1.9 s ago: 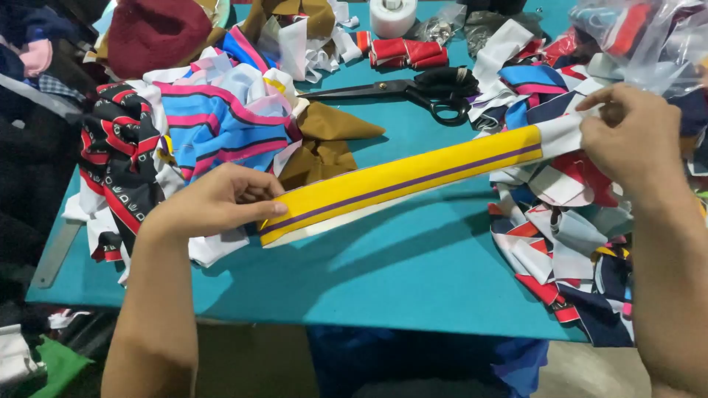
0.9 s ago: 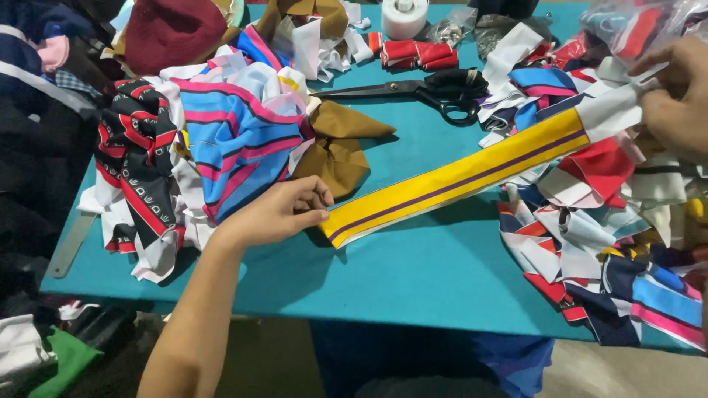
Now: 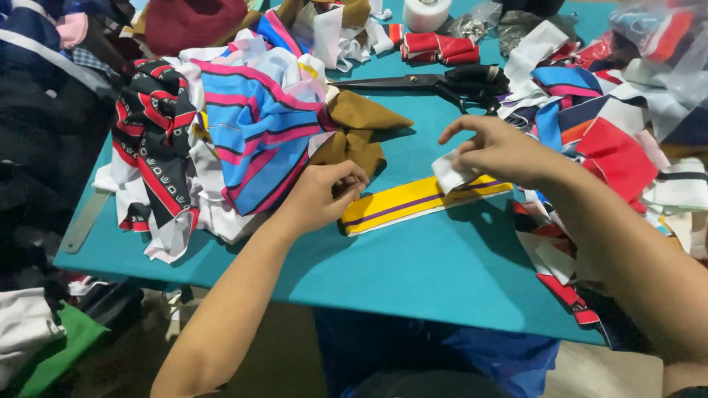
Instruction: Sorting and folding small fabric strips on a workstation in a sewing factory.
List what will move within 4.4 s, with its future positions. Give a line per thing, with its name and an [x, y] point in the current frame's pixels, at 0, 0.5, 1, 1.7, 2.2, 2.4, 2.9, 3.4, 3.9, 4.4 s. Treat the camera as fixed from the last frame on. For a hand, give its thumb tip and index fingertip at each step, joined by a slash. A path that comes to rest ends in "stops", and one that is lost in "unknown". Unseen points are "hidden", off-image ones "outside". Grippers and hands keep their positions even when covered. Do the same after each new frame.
yellow fabric strip with purple stripe: [420, 200] [389, 214] [378, 215] [417, 198] [428, 207] [433, 205] [441, 195] [447, 185] [459, 178] [480, 170]
left hand: [362, 188]/[366, 184] [353, 174]/[359, 170] [366, 191]/[362, 182] [390, 201]/[393, 200] [470, 181]/[462, 174] [471, 177]/[469, 173] [485, 165]/[482, 165] [475, 150]/[475, 149] [411, 196]/[419, 184] [479, 190]/[479, 147]
right hand: [462, 161]/[439, 143] [378, 185]/[355, 177] [398, 196]/[363, 177] [466, 176]/[458, 162] [471, 174]/[470, 172] [477, 170]/[475, 171] [494, 152]/[487, 150] [503, 166]/[498, 155] [510, 159]/[507, 153] [511, 156]/[507, 154]

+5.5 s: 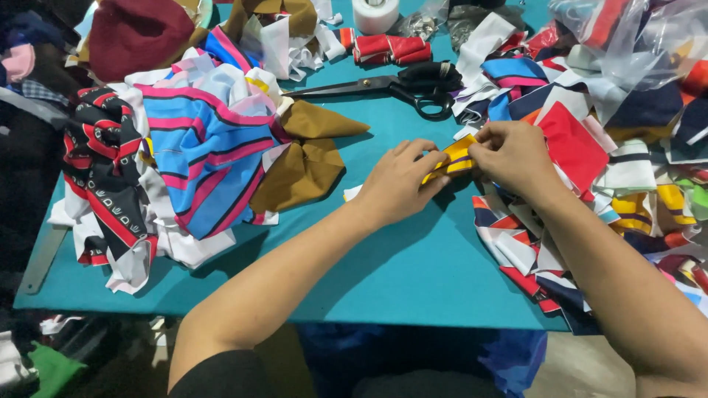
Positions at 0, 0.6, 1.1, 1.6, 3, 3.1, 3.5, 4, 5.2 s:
yellow fabric strip with purple stripe: [445, 164] [448, 165] [458, 156] [413, 182] [415, 180] [415, 180] [413, 176] [442, 177] [426, 190]
left hand: [444, 178]/[445, 160] [432, 169]/[455, 148] [459, 208]/[468, 166] [403, 168]/[406, 169] [400, 164]/[411, 172] [397, 162]/[415, 162] [419, 172]/[427, 164] [443, 193]/[448, 190] [414, 204]/[409, 215]
right hand: [468, 150]/[466, 146] [472, 146]/[472, 145] [474, 148]/[473, 142] [425, 166]/[423, 164] [437, 163]/[442, 160] [436, 161]/[441, 161] [435, 156]/[432, 148] [467, 127]/[464, 121] [445, 149]/[439, 142]

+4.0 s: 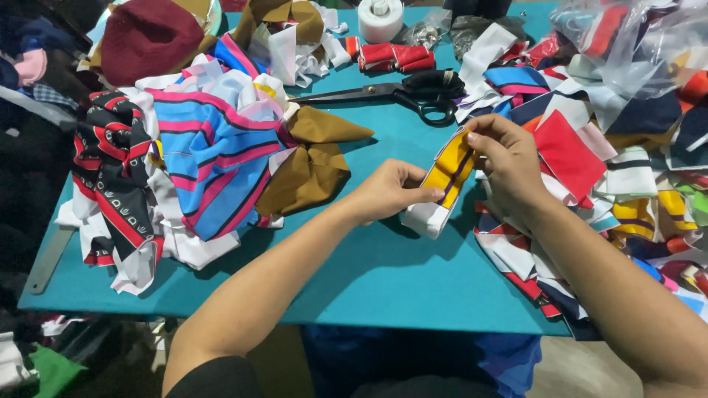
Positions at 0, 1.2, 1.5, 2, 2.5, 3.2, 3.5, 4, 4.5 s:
yellow fabric strip with purple stripe: [445, 181] [429, 195] [429, 194] [443, 184] [449, 185] [438, 190] [441, 190] [438, 189] [434, 188]
left hand: [446, 197]/[451, 194] [418, 208]/[412, 219] [404, 218]/[395, 228] [435, 198]/[434, 185] [443, 170]/[464, 150] [430, 170]/[441, 154] [429, 177]/[439, 163] [438, 165]/[452, 137] [442, 154]/[450, 136]
right hand: [470, 133]/[467, 127] [448, 154]/[442, 148] [449, 156]/[453, 137] [463, 147]/[465, 141] [475, 129]/[476, 122] [458, 155]/[461, 152] [466, 148]/[470, 143] [462, 151]/[472, 145] [457, 151]/[456, 144]

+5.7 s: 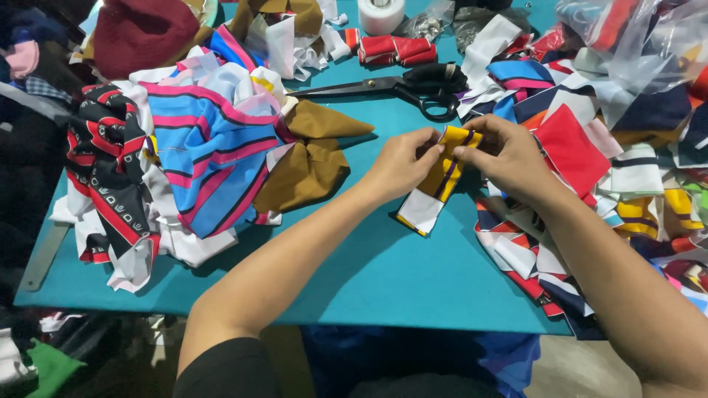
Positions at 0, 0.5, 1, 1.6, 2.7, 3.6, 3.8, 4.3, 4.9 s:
yellow fabric strip with purple stripe: [441, 175] [438, 177] [436, 177] [438, 169] [444, 168] [444, 161] [446, 160] [446, 156] [443, 163]
left hand: [440, 146]/[445, 141] [432, 147]/[444, 137] [433, 134]/[445, 135] [442, 144]/[448, 123] [445, 145]/[444, 144] [442, 139]/[450, 125] [448, 142]/[451, 133] [444, 148]/[447, 135] [435, 145]/[439, 140]
right hand: [459, 150]/[458, 132] [464, 159]/[453, 136] [459, 162]/[448, 147] [454, 150]/[452, 140] [455, 150]/[452, 141] [455, 146]/[453, 139] [457, 145]/[452, 138] [453, 151]/[450, 134] [467, 155]/[456, 143]

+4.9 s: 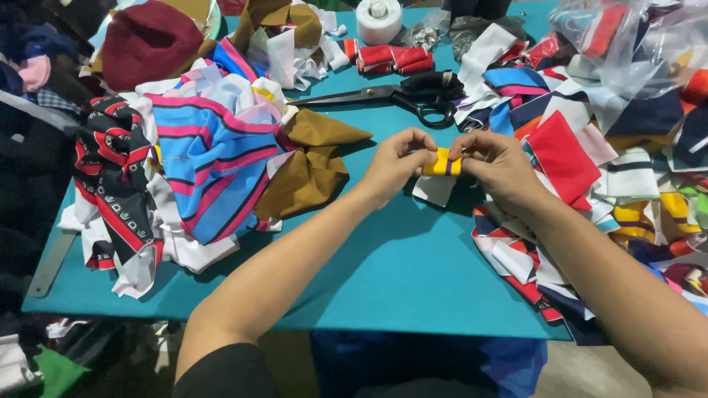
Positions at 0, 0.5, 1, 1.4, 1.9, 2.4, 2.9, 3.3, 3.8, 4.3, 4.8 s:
yellow fabric strip with purple stripe: [440, 169] [441, 159] [441, 161] [444, 160] [441, 153] [441, 162] [443, 150] [435, 151] [433, 141] [642, 109] [647, 23]
left hand: [432, 152]/[436, 147] [448, 159]/[443, 140] [445, 159]/[446, 152] [445, 160]/[445, 150] [440, 164]/[442, 145] [426, 158]/[437, 146] [437, 148]/[440, 133] [440, 136]/[431, 149] [435, 139]/[433, 142] [459, 191]/[464, 186] [456, 193]/[463, 187]
right hand: [463, 161]/[452, 149] [456, 148]/[454, 141] [454, 149]/[448, 150] [454, 146]/[450, 143] [449, 167]/[445, 145] [460, 167]/[444, 151] [447, 161]/[447, 146] [439, 159]/[436, 146] [449, 148]/[444, 135] [648, 120]/[703, 103] [661, 14]/[669, 25]

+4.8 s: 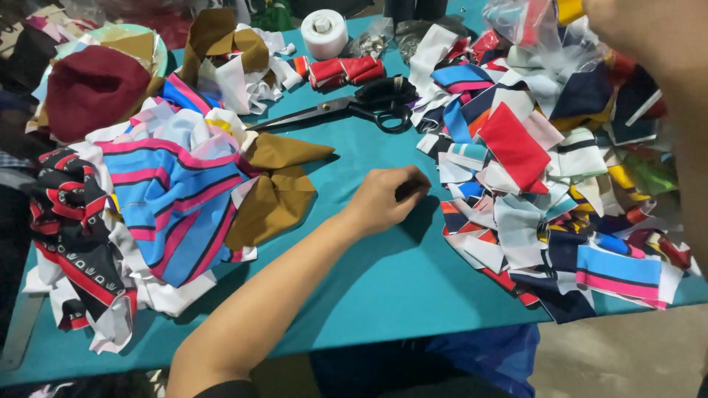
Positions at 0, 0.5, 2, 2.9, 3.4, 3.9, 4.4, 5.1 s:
yellow fabric strip with purple stripe: [570, 11] hidden [554, 11] [554, 11] [554, 11] [554, 11] [554, 11] hidden
red fabric strip: [514, 146] [514, 146] [416, 195] [382, 164] [408, 159] [416, 206] [399, 187] [342, 130]
blue fabric strip with pink and black border: [618, 274] [618, 274] [631, 275] [557, 191] [557, 191] [557, 191] [557, 191] hidden
left hand: [422, 195]/[429, 188] [423, 197]/[426, 189] [402, 200]/[401, 193] [366, 152]/[374, 164] [358, 151]/[374, 152] [398, 203]/[409, 166] [375, 181]/[385, 129] [286, 135]/[300, 132]
right hand: [581, 0]/[591, 9] [551, 57]/[564, 15] [529, 229]/[530, 208] [410, 172]/[412, 141] [443, 137]/[436, 155] [417, 174]/[406, 155] [424, 186]/[412, 183] [496, 102]/[501, 96]

